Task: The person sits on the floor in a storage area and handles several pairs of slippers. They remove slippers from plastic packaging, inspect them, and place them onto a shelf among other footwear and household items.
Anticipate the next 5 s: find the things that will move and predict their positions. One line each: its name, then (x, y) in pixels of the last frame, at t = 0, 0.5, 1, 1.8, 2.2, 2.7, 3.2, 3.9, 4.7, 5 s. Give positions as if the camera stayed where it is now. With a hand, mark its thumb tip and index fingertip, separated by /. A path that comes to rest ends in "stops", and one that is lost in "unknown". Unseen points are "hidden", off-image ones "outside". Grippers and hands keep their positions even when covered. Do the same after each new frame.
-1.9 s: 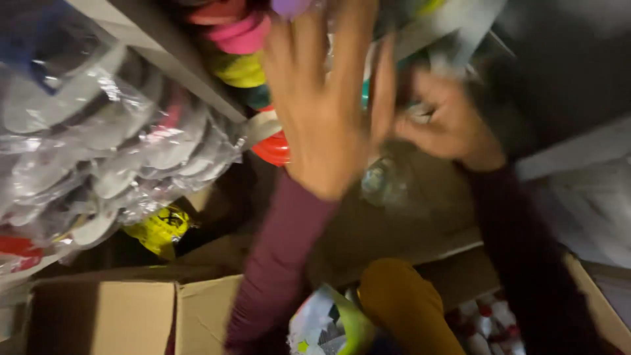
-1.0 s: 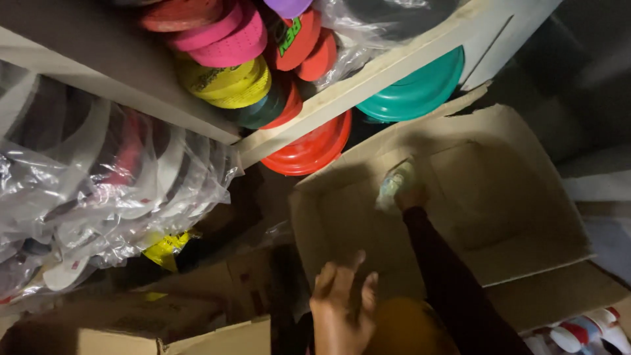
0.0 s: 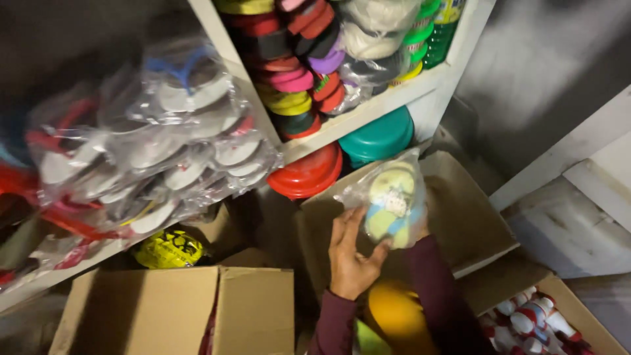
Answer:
pale green child's flip-flop with blue straps: (391, 205) (369, 250) (371, 295) (364, 294) (368, 291) (369, 292) (385, 308) (346, 279) (305, 275) (331, 292)
pale green child's flip-flop with blue straps: hidden hidden hidden hidden hidden hidden (382, 281) (352, 254) (318, 223) (352, 245)
clear plastic slipper bag: (386, 198) (360, 224) (363, 259) (356, 276) (361, 280) (368, 294) (357, 298) (402, 301) (429, 245) (452, 318)
left hand: (385, 241)/(363, 207) (352, 238)/(345, 223) (360, 253)/(334, 213) (338, 239)/(329, 234) (349, 244)/(342, 240) (337, 250)/(337, 249) (299, 243)/(300, 242) (309, 243)/(312, 239) (272, 252)/(275, 242) (293, 248)/(295, 235)
right hand: (397, 193)/(377, 189) (378, 205)/(357, 204) (360, 223)/(346, 214) (356, 254)/(346, 237) (366, 253)/(354, 233) (363, 257)/(361, 224) (376, 285)/(360, 251) (378, 248)/(384, 220) (423, 231)/(445, 219) (380, 243)/(380, 222)

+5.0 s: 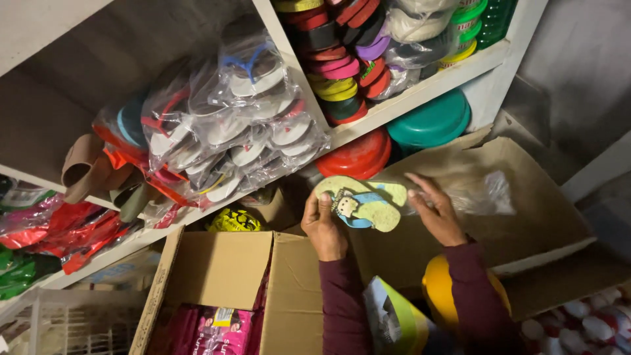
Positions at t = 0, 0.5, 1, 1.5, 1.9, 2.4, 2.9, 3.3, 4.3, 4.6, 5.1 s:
pale green child's flip-flop with blue straps: (355, 204) (372, 213) (401, 208) (404, 207) (368, 200) (365, 198) (369, 195) (369, 197) (349, 192) (356, 191) (375, 192)
pale green child's flip-flop with blue straps: (380, 194) (376, 210) (395, 193) (395, 190) (407, 186) (409, 184) (413, 186) (413, 188) (423, 181) (416, 186) (407, 196)
left hand: (322, 195)/(324, 185) (353, 196)/(349, 186) (382, 209)/(374, 183) (400, 214)/(385, 196) (361, 203)/(354, 195) (362, 200)/(350, 188) (368, 205)/(354, 181) (366, 203)/(356, 183) (345, 196)/(331, 183) (353, 197)/(339, 180) (371, 203)/(357, 178)
right hand: (409, 197)/(411, 178) (380, 223)/(388, 197) (407, 201)/(386, 206) (397, 208)/(383, 194) (412, 191)/(408, 176) (420, 191)/(414, 169) (427, 183)/(415, 167) (427, 184)/(417, 171) (440, 179)/(431, 163) (432, 183)/(422, 168) (427, 186)/(415, 176)

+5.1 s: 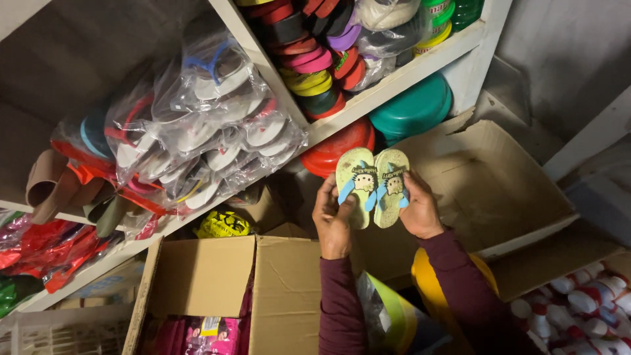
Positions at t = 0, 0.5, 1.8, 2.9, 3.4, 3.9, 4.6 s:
pale green child's flip-flop with blue straps: (356, 186) (367, 192) (388, 200) (389, 182) (378, 189) (389, 192) (369, 197)
pale green child's flip-flop with blue straps: (389, 187) (392, 194) (404, 198) hidden (379, 182) (392, 202) (371, 206)
left hand: (352, 197)/(337, 173) (363, 204)/(354, 173) (389, 205)/(379, 178) (364, 196)/(358, 188) (342, 191)/(347, 188) (358, 220)/(358, 196) (310, 201)/(335, 199)
right hand: (408, 176)/(396, 167) (410, 175)/(389, 170) (393, 177)/(373, 170) (428, 162)/(411, 157) (425, 166)/(407, 165) (447, 174)/(422, 170) (419, 189)/(404, 180)

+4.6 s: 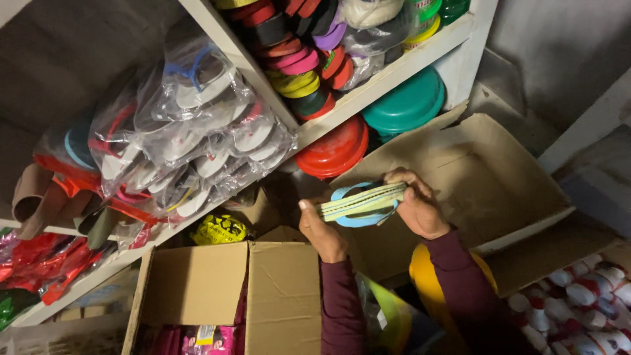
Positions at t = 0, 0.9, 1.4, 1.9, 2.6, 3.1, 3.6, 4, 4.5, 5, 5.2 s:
pale green child's flip-flop with blue straps: (362, 198) (383, 199) (369, 205) (364, 209) (367, 191) (361, 175) (385, 179) (394, 180) (380, 183) (375, 204) (368, 206)
pale green child's flip-flop with blue straps: (364, 207) (384, 207) (372, 210) (368, 213) (375, 196) (382, 190) (398, 178) (407, 180) (393, 190) (385, 198) (382, 201)
left hand: (303, 205)/(328, 201) (365, 206)/(361, 194) (348, 195)/(353, 198) (346, 194)/(351, 196) (378, 213)/(362, 196) (349, 208)/(346, 207) (386, 217)/(375, 202) (408, 217)/(388, 202) (365, 207)/(363, 198) (329, 198)/(340, 207) (323, 197)/(335, 207)
right hand: (412, 189)/(396, 180) (430, 168)/(417, 176) (378, 194)/(378, 191) (378, 201)/(379, 199) (389, 201)/(391, 194) (386, 214)/(399, 198) (399, 207)/(403, 194) (424, 205)/(419, 188) (437, 173)/(434, 162) (416, 176)/(392, 172) (404, 180)/(385, 176)

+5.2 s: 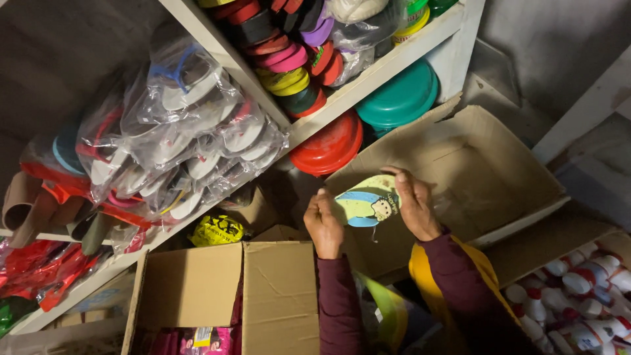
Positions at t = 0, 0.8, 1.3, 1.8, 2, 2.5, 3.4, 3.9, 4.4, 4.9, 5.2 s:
pale green child's flip-flop with blue straps: (367, 201) (368, 194) (369, 193) (374, 188) (369, 182) (357, 191) (363, 195) (375, 184) (363, 170) stops
pale green child's flip-flop with blue straps: (381, 195) (370, 206) (372, 206) (375, 197) (371, 192) hidden hidden hidden (371, 174) hidden hidden
left hand: (321, 193)/(334, 202) (325, 195)/(331, 190) (320, 192)/(329, 192) (350, 210)/(335, 182) (344, 204)/(331, 187) (324, 195)/(319, 184) (319, 188)/(337, 205) (334, 187)/(347, 202) (338, 185)/(350, 195) (349, 188)/(353, 192) (354, 189)/(357, 199)
right hand: (403, 173)/(383, 170) (399, 181)/(385, 170) (402, 176)/(387, 175) (412, 168)/(395, 175) (417, 164)/(392, 181) (395, 172)/(384, 180) (399, 170)/(385, 184) (412, 158)/(392, 162) (370, 182)/(373, 168) (362, 192)/(363, 169) (367, 189)/(364, 166)

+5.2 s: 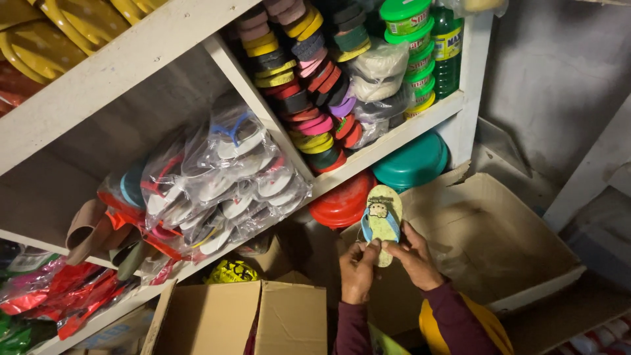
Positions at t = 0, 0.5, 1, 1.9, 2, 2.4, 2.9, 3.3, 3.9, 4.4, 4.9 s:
pale green child's flip-flop with blue straps: (382, 224) (377, 225) (380, 229) (385, 241) (386, 243) (387, 249) (389, 248) (391, 246) (381, 239) (383, 243) (390, 233)
left hand: (375, 242)/(376, 252) (375, 243)/(374, 247) (370, 246)/(373, 242) (366, 241)/(376, 255) (368, 242)/(377, 254) (374, 249)/(377, 257) (375, 246)/(378, 252) (379, 249)/(382, 247) (371, 250)/(370, 250) (380, 254)/(374, 239) (378, 252)/(367, 235)
right hand: (386, 243)/(384, 223) (387, 245)/(383, 224) (393, 236)/(386, 227) (398, 239)/(402, 223) (401, 240)/(405, 225) (413, 226)/(403, 235) (417, 224)/(401, 232) (422, 226)/(404, 230) (393, 244)/(394, 226) (396, 244)/(395, 230) (406, 237)/(407, 218)

